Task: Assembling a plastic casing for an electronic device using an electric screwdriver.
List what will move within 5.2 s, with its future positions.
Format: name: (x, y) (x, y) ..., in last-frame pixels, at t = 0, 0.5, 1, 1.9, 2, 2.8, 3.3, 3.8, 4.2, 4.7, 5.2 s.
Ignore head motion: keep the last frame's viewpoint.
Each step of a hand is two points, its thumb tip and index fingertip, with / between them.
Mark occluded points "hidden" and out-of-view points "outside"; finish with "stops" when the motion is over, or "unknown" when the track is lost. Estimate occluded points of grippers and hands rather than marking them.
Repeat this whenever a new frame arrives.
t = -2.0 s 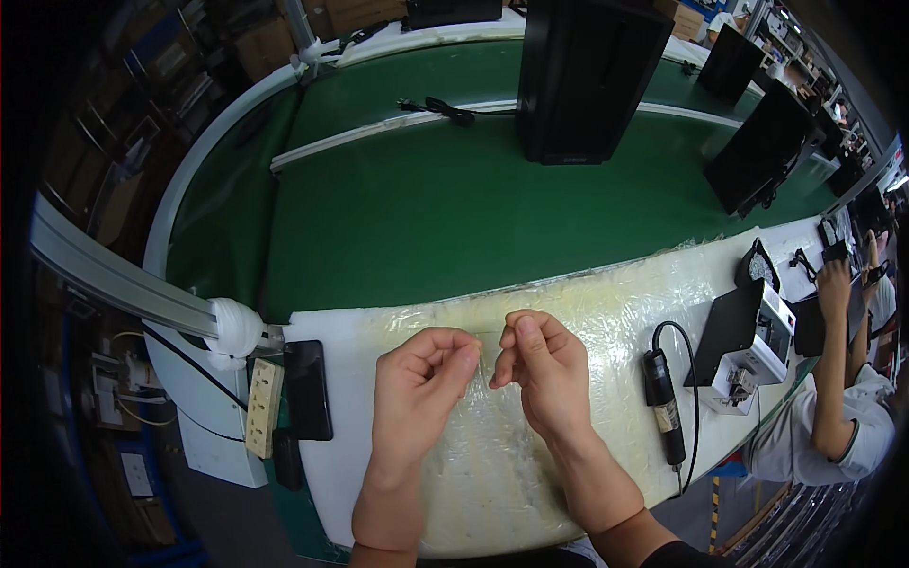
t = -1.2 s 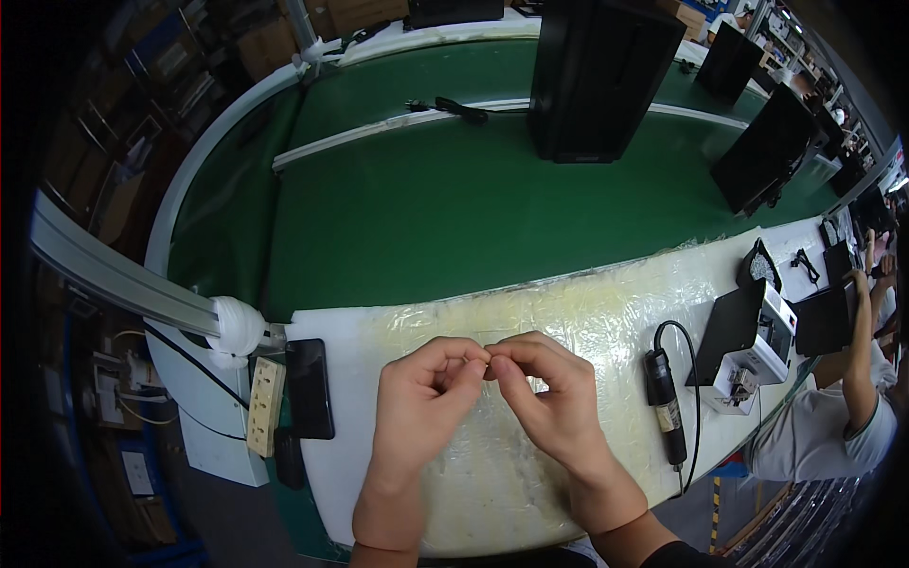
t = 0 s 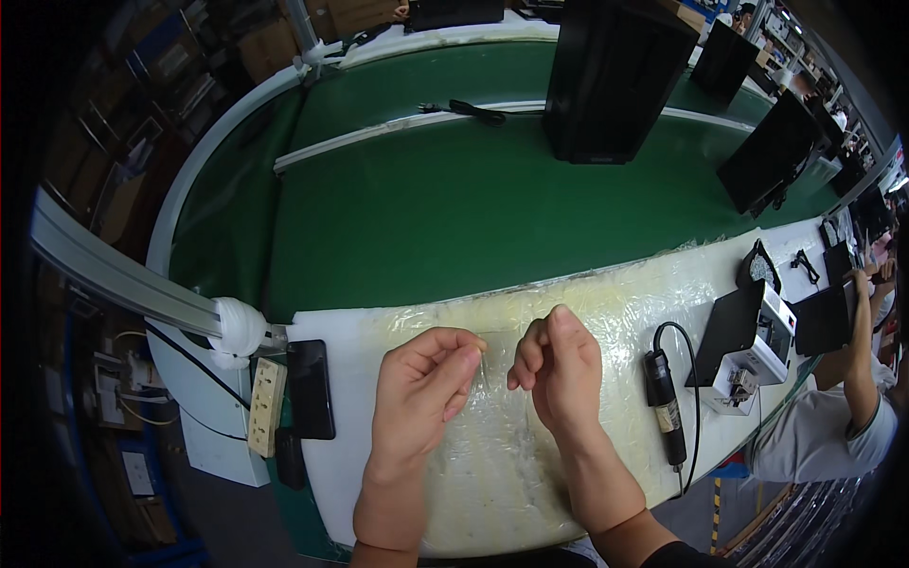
black plastic device casing with power cord: (614, 81) (614, 81) (621, 70) (645, 202) (617, 239) (543, 355) (518, 453) (505, 497) (514, 495) stops
black corded electric screwdriver: (665, 408) (665, 408) (665, 408) (665, 408) (665, 408) (650, 389) (813, 435) (819, 394) hidden hidden hidden
left hand: (472, 351)/(483, 344) (430, 316)/(439, 317) (351, 322)/(364, 306) (406, 340)/(414, 320) (414, 346)/(421, 323) (525, 488)/(507, 490) (276, 465)/(343, 502) (328, 443)/(345, 466) (645, 486)/(638, 422) stops
right hand: (562, 310)/(533, 338) (551, 296)/(535, 303) (639, 40)/(652, 12) (634, 224)/(665, 189) (572, 303)/(601, 276) (639, 393)/(659, 384) (818, 424)/(830, 416) (823, 387)/(838, 375) unknown

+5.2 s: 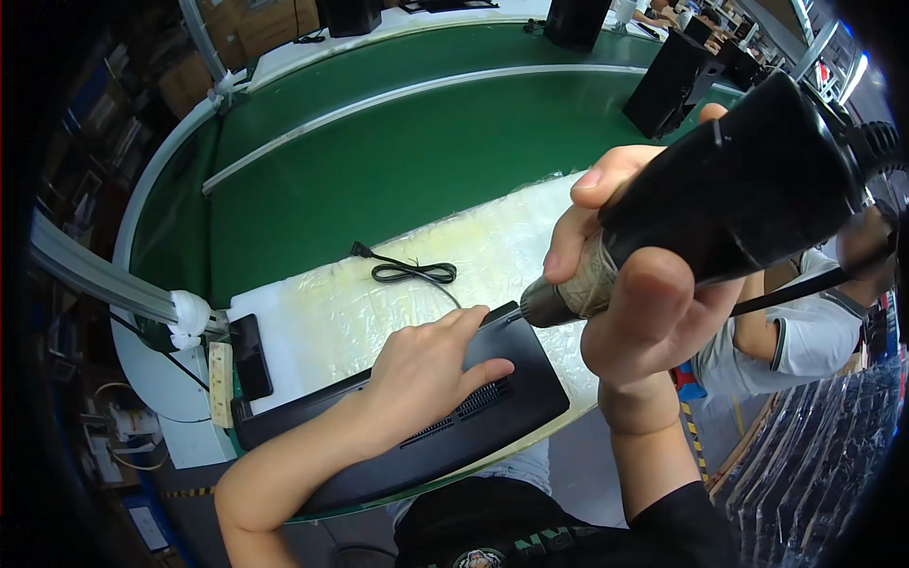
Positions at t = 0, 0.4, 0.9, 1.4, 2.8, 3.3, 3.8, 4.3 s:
black plastic device casing with power cord: (415, 409) (413, 406) (417, 404) (428, 395) (414, 427) (413, 423) (417, 402) (407, 393)
black corded electric screwdriver: (696, 210) (679, 206) (734, 272) (708, 284) (175, 409) (167, 384) (738, 272) (696, 251)
left hand: (505, 370)/(476, 319) (503, 369)/(475, 316) (362, 399)/(341, 373) (396, 394)/(364, 361) (413, 392)/(375, 366) (407, 393)/(373, 365) (234, 410)/(277, 421) (475, 331)/(416, 205)
right hand: (676, 278)/(688, 106) (626, 262)/(652, 121) (735, 250)/(755, 242) (724, 246)/(732, 228) (194, 428)/(244, 172) (231, 410)/(246, 243) (755, 240)/(772, 226) (687, 232)/(723, 220)

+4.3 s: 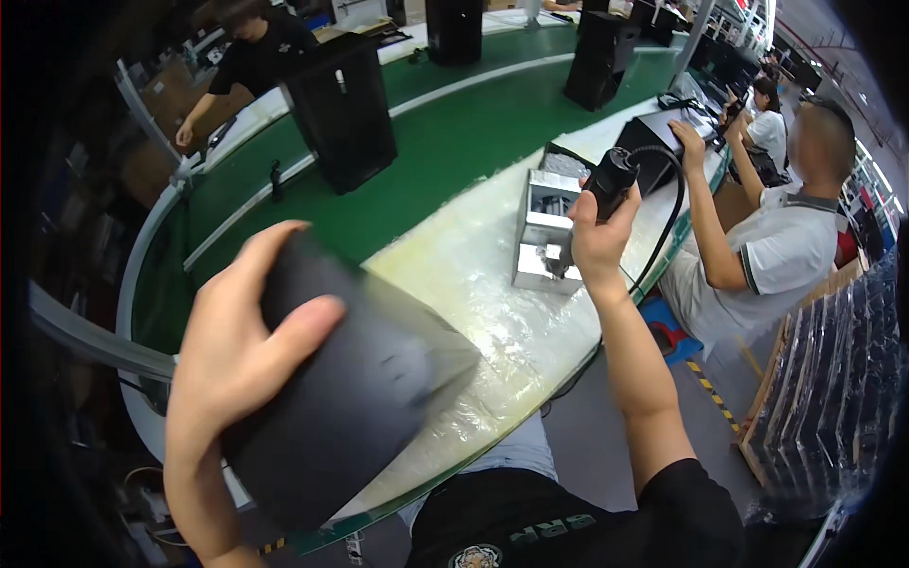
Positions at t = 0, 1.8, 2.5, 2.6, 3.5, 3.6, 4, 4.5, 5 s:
black plastic device casing with power cord: (341, 381) (388, 354) (375, 313) (365, 329) (402, 330) (401, 330) (401, 332) (398, 329) (402, 311)
black corded electric screwdriver: (596, 203) outside (601, 195) (605, 200) (309, 125) (307, 131) (309, 147) (291, 158) (605, 205)
left hand: (329, 301)/(297, 234) (451, 254)/(396, 212) (236, 307)/(253, 303) (249, 235)/(286, 276) (381, 310)/(357, 282) (383, 310)/(358, 284) (383, 311)/(354, 286) (374, 308)/(351, 289) (334, 412)/(318, 392)

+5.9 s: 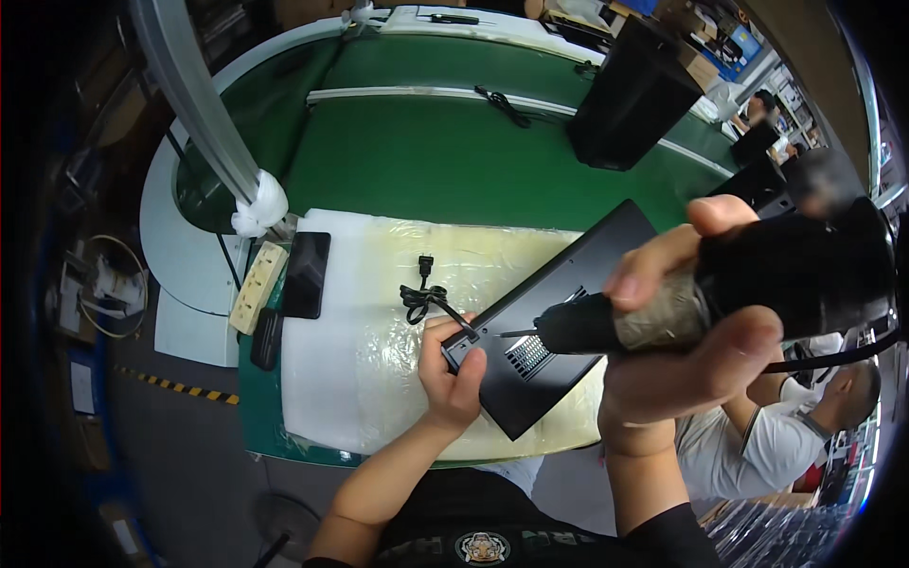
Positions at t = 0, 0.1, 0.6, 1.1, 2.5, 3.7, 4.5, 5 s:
black plastic device casing with power cord: (554, 315) (546, 315) (532, 321) (563, 315) (557, 315) (570, 311) (586, 114) (602, 94)
black corded electric screwdriver: (710, 291) (685, 270) (623, 240) (754, 320) (678, 280) (753, 345) (620, 362) (597, 358)
left hand: (478, 351)/(466, 323) (479, 350)/(463, 323) (485, 356)/(468, 326) (479, 352)/(464, 320) (504, 359)/(474, 320) (438, 323)/(463, 320) (555, 149)/(554, 144) (535, 167)/(540, 152)
right hand: (787, 311)/(765, 177) (744, 289)/(716, 145) (601, 294)/(571, 182) (815, 336)/(781, 229) (762, 303)/(739, 153) (805, 340)/(804, 278) (633, 339)/(631, 332) (589, 341)/(606, 327)

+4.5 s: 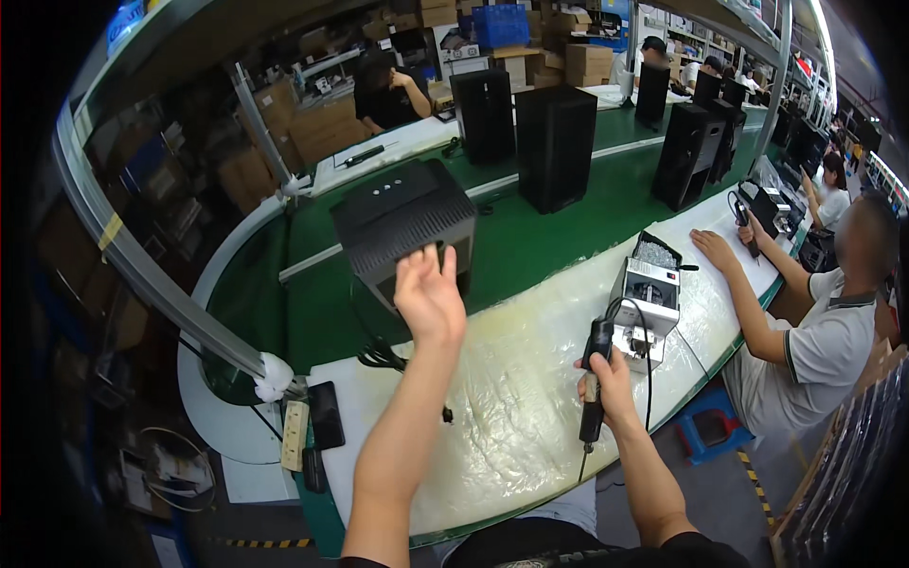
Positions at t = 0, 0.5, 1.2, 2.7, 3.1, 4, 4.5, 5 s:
black plastic device casing with power cord: (408, 234) (408, 209) stops
black corded electric screwdriver: (595, 381) (585, 386) (583, 348) stops
left hand: (420, 261)/(418, 258) (439, 269)/(437, 256) (439, 376)/(447, 372) (445, 369)/(453, 368) stops
right hand: (593, 357)/(594, 350) (566, 376)/(583, 356) (437, 356)/(432, 354) (446, 350)/(435, 356) stops

